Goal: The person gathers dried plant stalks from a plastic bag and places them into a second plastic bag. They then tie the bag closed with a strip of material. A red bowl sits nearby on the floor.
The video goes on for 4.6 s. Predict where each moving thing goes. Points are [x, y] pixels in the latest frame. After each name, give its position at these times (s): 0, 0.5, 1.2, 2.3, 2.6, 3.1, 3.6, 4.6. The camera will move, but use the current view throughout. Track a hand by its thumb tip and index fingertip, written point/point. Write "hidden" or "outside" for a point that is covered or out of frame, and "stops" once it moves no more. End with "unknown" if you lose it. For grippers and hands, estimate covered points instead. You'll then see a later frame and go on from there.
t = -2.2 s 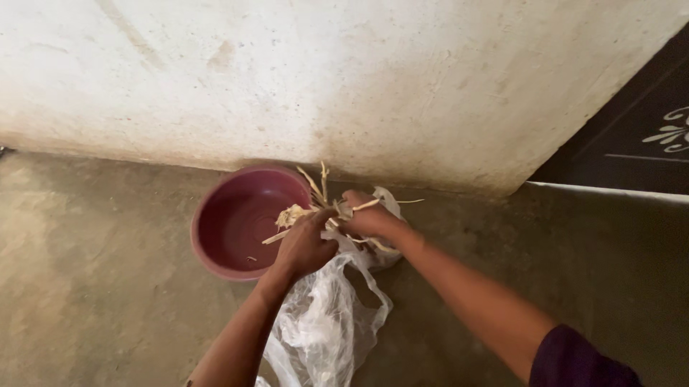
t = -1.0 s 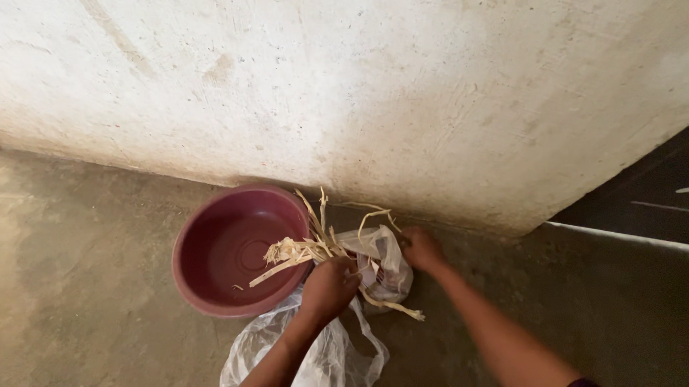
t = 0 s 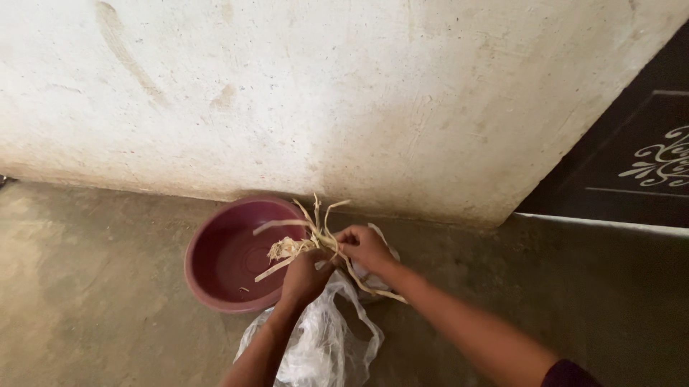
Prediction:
bunch of dried plant stalks: [319, 243] [314, 246] [310, 245] [366, 223] [370, 230] [358, 261] [357, 275] [359, 260]
small clear plastic bag of scraps: [374, 271] [374, 271] [374, 271] [374, 266] [376, 268] [376, 263] [385, 261] [376, 260]
left hand: [337, 260]/[331, 259] [338, 272]/[337, 268] [338, 281]/[331, 278] [330, 279]/[326, 268] [323, 255]/[332, 252] [323, 245]/[326, 240] [343, 263]/[350, 254] [330, 253]/[331, 236]
right hand: [339, 244]/[339, 243] [314, 253]/[329, 241] [307, 256]/[323, 215] [356, 226]/[353, 220] [362, 232]/[358, 221] [367, 257]/[356, 245] [364, 261]/[356, 254] [356, 257]/[352, 243]

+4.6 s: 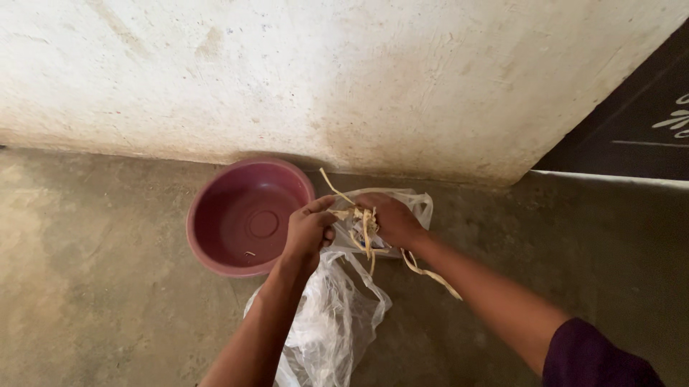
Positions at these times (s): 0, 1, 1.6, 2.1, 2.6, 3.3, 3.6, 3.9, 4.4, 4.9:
left hand: [334, 217]/[334, 199] [337, 226]/[335, 207] [339, 229]/[339, 211] [340, 216]/[334, 192] [309, 223]/[324, 234] [337, 269]/[342, 254] [349, 285]/[349, 281] [349, 282]/[348, 280] [348, 292]/[352, 291] [367, 259]/[364, 261]
right hand: [361, 220]/[357, 206] [360, 242]/[340, 217] [378, 227]/[359, 215] [356, 250]/[338, 221] [378, 226]/[362, 219] [380, 231]/[361, 219] [383, 235]/[363, 219] [376, 245]/[363, 214] [398, 220]/[383, 208] [403, 248]/[394, 248]

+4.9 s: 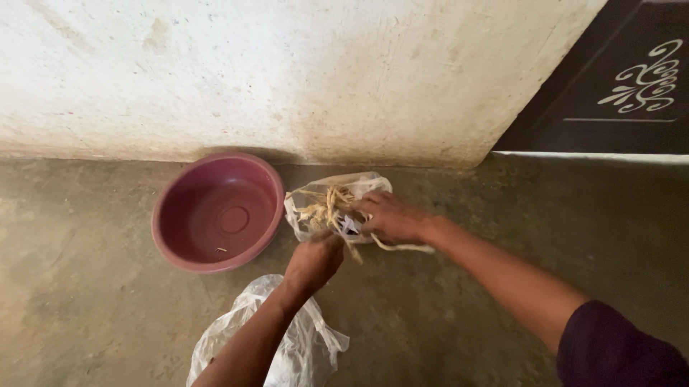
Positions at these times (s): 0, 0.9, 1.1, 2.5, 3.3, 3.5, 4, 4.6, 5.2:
bunch of dried plant stalks: [332, 209] [332, 196] [325, 204] [330, 209] [335, 199] [338, 196] [350, 178] [356, 196] [357, 203]
small clear plastic bag of scraps: [339, 210] [339, 210] [339, 210] [339, 210] [339, 210] [339, 210] [348, 219] [349, 218] [365, 221]
tiny straw fragment: [222, 249] [222, 249] hidden [235, 256] hidden hidden hidden hidden hidden
left hand: [338, 248]/[335, 250] [267, 221]/[267, 221] [232, 244]/[234, 240] [228, 256]/[229, 255] [262, 212]/[262, 217] [306, 203]/[306, 211] [314, 224]/[315, 220] [307, 211]/[311, 204] [322, 216]/[327, 215]
right hand: [373, 235]/[363, 236] [350, 181]/[345, 185] [348, 193]/[347, 195] [366, 215]/[357, 195] [370, 203]/[367, 189] [370, 197]/[366, 188] [372, 177]/[365, 167] [358, 198]/[351, 196] [356, 223]/[352, 208]

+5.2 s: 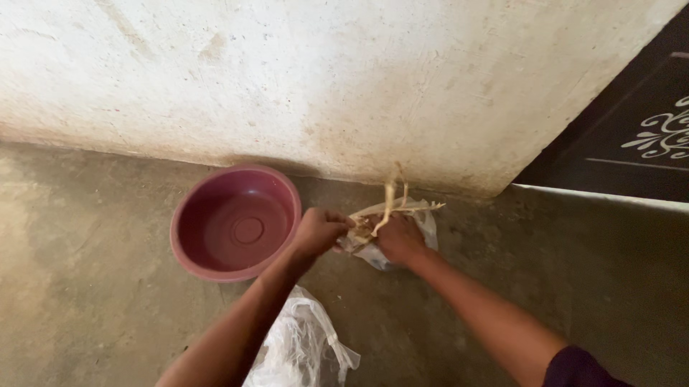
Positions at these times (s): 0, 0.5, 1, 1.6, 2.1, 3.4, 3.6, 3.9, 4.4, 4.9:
left hand: [346, 228]/[351, 227] [345, 227]/[348, 222] [366, 231]/[363, 216] [360, 231]/[359, 226] [358, 224]/[357, 219] [361, 224]/[366, 213] [352, 224]/[357, 210] [341, 239]/[322, 211] [332, 287]/[336, 281] [341, 295]/[338, 296]
right hand: [376, 238]/[373, 222] [379, 225]/[381, 204] [374, 232]/[376, 231] [367, 209]/[377, 174] [376, 207]/[369, 198] [386, 254]/[379, 247] [387, 249]/[376, 239] [395, 249]/[376, 237] [380, 225]/[361, 218] [377, 224]/[373, 219]

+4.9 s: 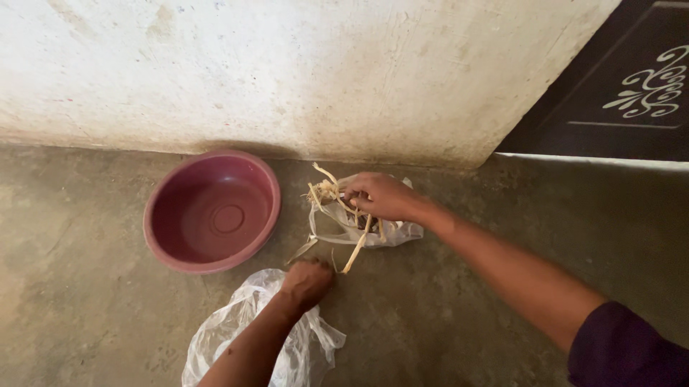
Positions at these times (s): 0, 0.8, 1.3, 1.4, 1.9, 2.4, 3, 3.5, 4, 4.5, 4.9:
bunch of dried plant stalks: [344, 201] [344, 196] [352, 196] [352, 196] [352, 196] [357, 194] [350, 197] [353, 193] [345, 193] stops
small clear plastic bag of scraps: [366, 215] [366, 215] [366, 215] [368, 213] [373, 210] [378, 213] [383, 215] [375, 216] [378, 214] stops
left hand: [323, 278]/[322, 279] [302, 254]/[311, 238] [301, 231]/[305, 225] [302, 220]/[302, 215] [325, 215]/[327, 201] [331, 215]/[340, 207] [356, 208]/[354, 192] [381, 209]/[358, 177] [364, 200]/[357, 185] [348, 170]/[338, 162] [378, 203]/[386, 193]
right hand: [353, 203]/[349, 199] [351, 210]/[347, 204] [384, 188]/[382, 177] [393, 193]/[394, 173] [399, 190]/[391, 183] [396, 163]/[392, 166] [382, 216]/[364, 191] [374, 188]/[367, 178] [394, 200]/[390, 174] [392, 191]/[391, 189] [390, 189]/[393, 168]

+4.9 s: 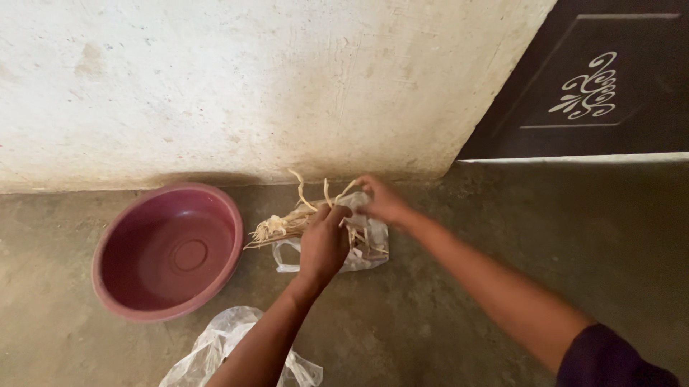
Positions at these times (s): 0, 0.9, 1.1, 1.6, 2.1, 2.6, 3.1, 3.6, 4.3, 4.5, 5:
small clear plastic bag of scraps: [350, 236] [354, 233] [356, 226] [351, 222] [350, 232] [348, 234] [337, 232] [337, 232] [340, 227] [342, 225] [347, 225]
left hand: [340, 226]/[348, 216] [349, 249]/[358, 229] [341, 249]/[362, 227] [306, 271]/[320, 249] [329, 230]/[327, 207] [303, 280]/[310, 276] [299, 276]/[315, 267] [302, 268]/[314, 259] [305, 259]/[316, 253] [316, 242]/[313, 247] [318, 227]/[317, 226]
right hand: [358, 208]/[359, 186] [353, 211]/[336, 209] [356, 198]/[348, 190] [356, 180]/[355, 176] [341, 196]/[336, 192] [337, 207]/[337, 206] [339, 222]/[325, 208] [356, 277]/[358, 275] [348, 266]/[346, 264] [335, 244]/[328, 240] [338, 213]/[335, 207]

